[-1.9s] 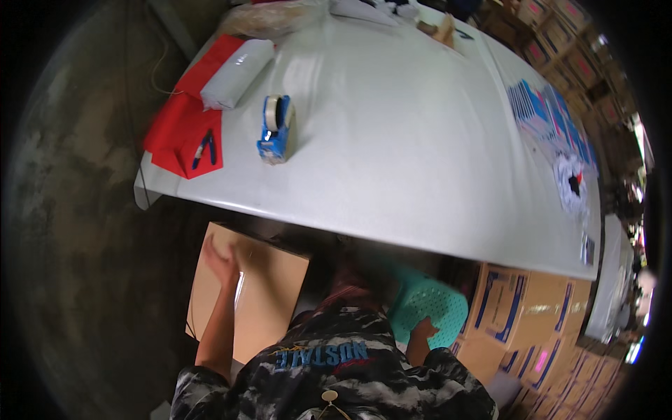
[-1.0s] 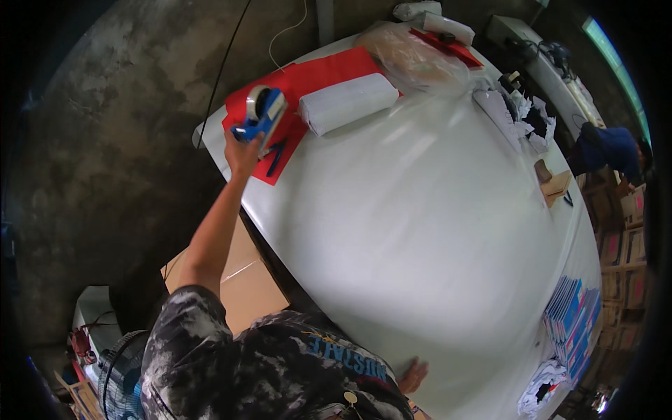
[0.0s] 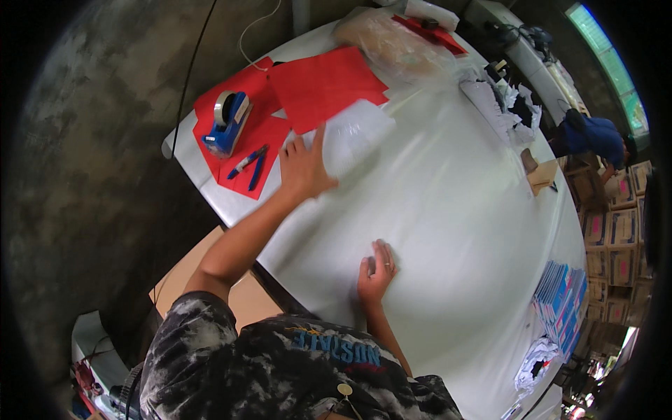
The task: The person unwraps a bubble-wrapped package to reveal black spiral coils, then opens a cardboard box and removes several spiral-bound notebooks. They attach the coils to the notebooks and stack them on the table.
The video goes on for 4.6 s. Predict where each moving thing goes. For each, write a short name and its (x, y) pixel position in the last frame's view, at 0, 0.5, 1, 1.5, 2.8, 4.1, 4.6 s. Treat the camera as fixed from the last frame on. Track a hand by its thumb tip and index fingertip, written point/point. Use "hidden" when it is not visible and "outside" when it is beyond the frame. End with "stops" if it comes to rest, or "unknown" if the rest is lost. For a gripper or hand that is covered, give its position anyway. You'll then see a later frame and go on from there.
blue and white pen: (247, 162) (246, 161) (355, 179) (311, 173) (283, 161) (267, 167) (267, 167)
white lined paper wrapper: (352, 139) (336, 185) (327, 205) (324, 209) (321, 214) (327, 270) (326, 278)
bundle of black spiral coils: hidden hidden hidden hidden (310, 218) (327, 284) (326, 289)
left hand: (331, 181)/(320, 125) (264, 162)/(252, 159) (349, 177)/(350, 175) (314, 194)/(329, 186) (284, 169)/(283, 151) (290, 206)/(277, 188) (349, 233)/(346, 207)
right hand: (366, 261)/(374, 246) (378, 159)/(394, 151) (379, 171)/(376, 174) (368, 164)/(367, 166) (336, 204)/(346, 194) (338, 258)/(345, 243) (346, 257)/(346, 253)

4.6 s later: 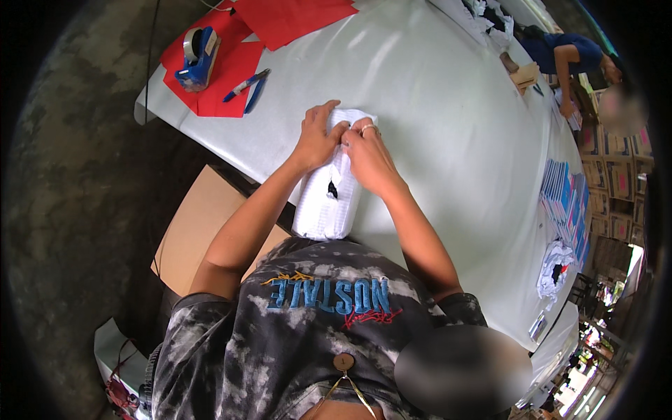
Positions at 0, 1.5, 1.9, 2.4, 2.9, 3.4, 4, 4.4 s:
white lined paper wrapper: (331, 178) (336, 189) (334, 193) (336, 187) (338, 189) (332, 189) stops
bundle of black spiral coils: (333, 189) (332, 207) (339, 185) (340, 186) (345, 173) (331, 173) (330, 171) (328, 164)
left hand: (344, 125)/(335, 103) (340, 160)/(340, 133) (338, 168)/(339, 141) (340, 168)/(321, 126) (331, 164)/(323, 133) (308, 151)/(298, 133) (335, 145)/(337, 131) (333, 127)/(328, 126)
right hand: (347, 147)/(346, 144) (346, 181)/(344, 176) (344, 218)/(345, 215) (349, 157)/(359, 122) (364, 140)/(353, 125) (348, 149)/(352, 126) (346, 141)/(346, 140) (346, 127)/(345, 119)

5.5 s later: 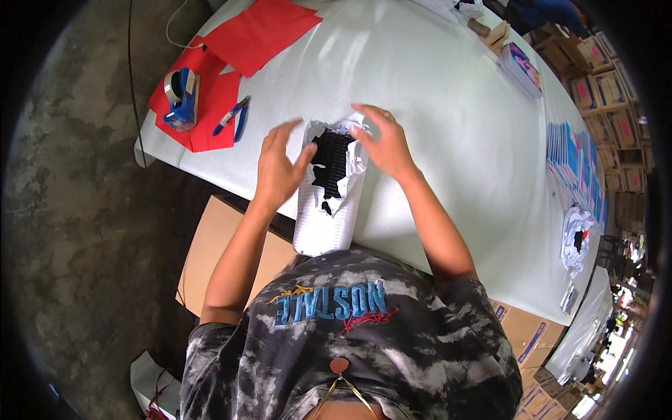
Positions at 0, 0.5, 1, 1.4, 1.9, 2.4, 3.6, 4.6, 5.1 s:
white lined paper wrapper: (331, 194) (334, 189) (329, 193) (325, 174) (328, 168) (332, 163) (333, 166) stops
bundle of black spiral coils: (331, 165) (328, 169) (321, 177) (320, 149) (320, 150) (324, 150) (326, 163) stops
left hand: (312, 149)/(306, 132) (309, 226)/(319, 211) (307, 239)/(316, 228) (307, 205)/(313, 196) (298, 227)/(302, 212) (305, 228)/(308, 207) (293, 223)/(301, 209) (305, 233)/(307, 222) (298, 246)/(301, 241)
right hand: (349, 134)/(349, 115) (338, 222)/(334, 206) (335, 228)/(332, 223) (330, 195)/(329, 190) (325, 191)/(321, 184) (329, 217)/(325, 198) (339, 223)/(340, 222) (328, 207)/(313, 194) (332, 205)/(314, 193)

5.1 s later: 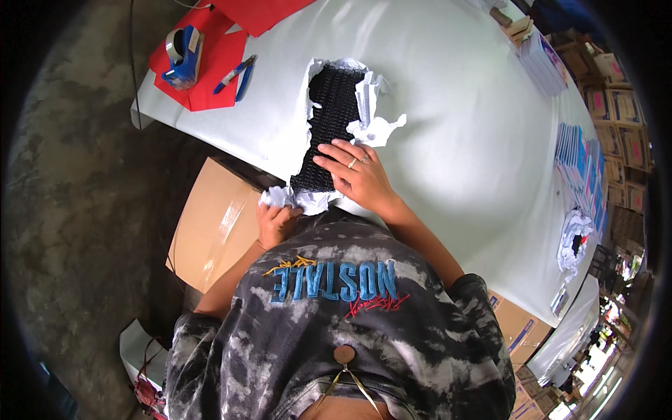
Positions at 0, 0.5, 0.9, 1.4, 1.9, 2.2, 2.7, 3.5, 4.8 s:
white lined paper wrapper: (338, 136) (327, 134) (323, 135) (324, 136) (337, 95) (329, 73) (335, 105) (335, 89) (350, 102)
bundle of black spiral coils: (330, 129) (325, 130) (325, 130) (321, 131) (334, 85) hidden hidden hidden (308, 59)
left hand: (297, 215)/(300, 210) (295, 125)/(268, 113) (272, 120)/(270, 130) (305, 97)/(301, 93) (290, 35)/(309, 43) (242, 50)/(301, 31) (355, 175)/(336, 118) (326, 142)/(290, 119) (354, 168)/(340, 149)
right hand: (337, 174)/(319, 159) (352, 108)/(374, 97) (372, 118)/(369, 122) (358, 111)/(353, 110) (378, 83)/(370, 67) (379, 97)/(382, 60) (390, 125)/(392, 100) (377, 45)/(381, 44) (408, 51)/(398, 51)

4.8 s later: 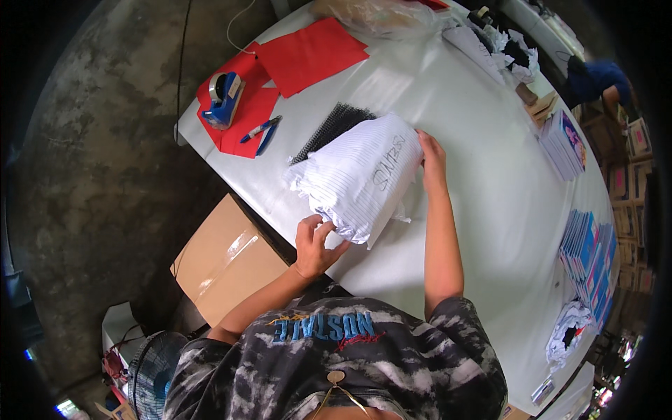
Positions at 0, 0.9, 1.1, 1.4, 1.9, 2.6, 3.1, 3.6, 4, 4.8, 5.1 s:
white lined paper wrapper: (359, 176) (375, 167) (390, 154) (420, 177) (379, 177) (470, 169) (517, 244) (519, 249) stops
bundle of black spiral coils: (331, 128) (331, 128) (347, 153) (361, 152) (341, 144) (349, 157) (361, 170) (369, 179) stops
small white paper scrap: hidden hidden hidden hidden hidden hidden (443, 195) (443, 194) (446, 214) (453, 270) (534, 257)
left hand: (347, 239)/(334, 222) (329, 209)/(328, 186) (374, 218)/(376, 189) (374, 217)/(389, 186) (366, 219)/(382, 189) (350, 217)/(369, 190) (354, 222)/(374, 192) (433, 189)/(440, 184) (365, 119)/(358, 111) (451, 261)/(463, 265) (524, 251)/(541, 259)
right hand: (422, 134)/(416, 131) (388, 204)/(413, 173) (404, 189)/(422, 155) (443, 206)/(459, 181) (409, 217)/(399, 196) (513, 194)/(524, 187) (510, 275)/(513, 268) (509, 322)/(521, 324) (505, 328)/(518, 327) (441, 313)/(460, 307) (439, 309)/(458, 306)

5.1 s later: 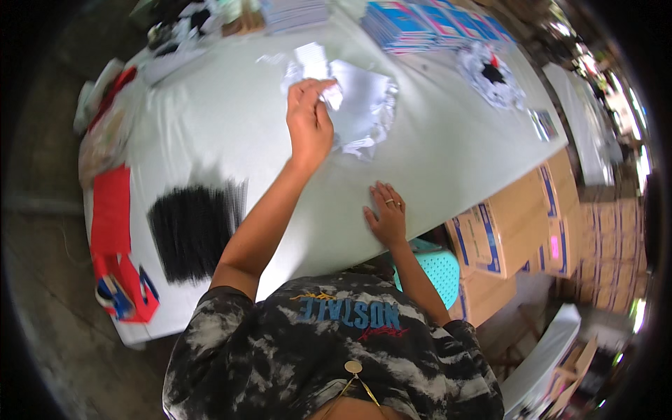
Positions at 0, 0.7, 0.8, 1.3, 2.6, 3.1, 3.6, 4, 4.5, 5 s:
white lined paper wrapper: (352, 103) (367, 135) (373, 135) (350, 142) (434, 138) (425, 140) (422, 143) (437, 128) (443, 128) (443, 128)
crumpled paper bundle with black and red contents: (490, 75) (490, 75) (490, 75) (490, 75) (490, 75) (490, 75) (490, 75) (490, 75) (486, 72) (483, 101)
small white paper scrap: (332, 96) (391, 208) (383, 197) (343, 151) (442, 139) (409, 133) hidden hidden hidden hidden
left hand: (321, 105)/(336, 88) (388, 208)/(390, 193) (390, 192)/(394, 175) (309, 122)/(279, 105) (393, 135)/(388, 130) (362, 172)/(324, 159) (366, 165)/(344, 165) (441, 153)/(428, 136) (439, 146)/(431, 128) (458, 117)/(447, 99)
right hand: (367, 210)/(374, 189) (388, 200)/(417, 183) (404, 202)/(427, 189) (406, 161)/(422, 152) (458, 137)/(461, 127) (464, 132)/(459, 126) (447, 141)/(448, 129) (449, 143)/(451, 135) (468, 101)/(476, 82) (473, 136)/(467, 130)

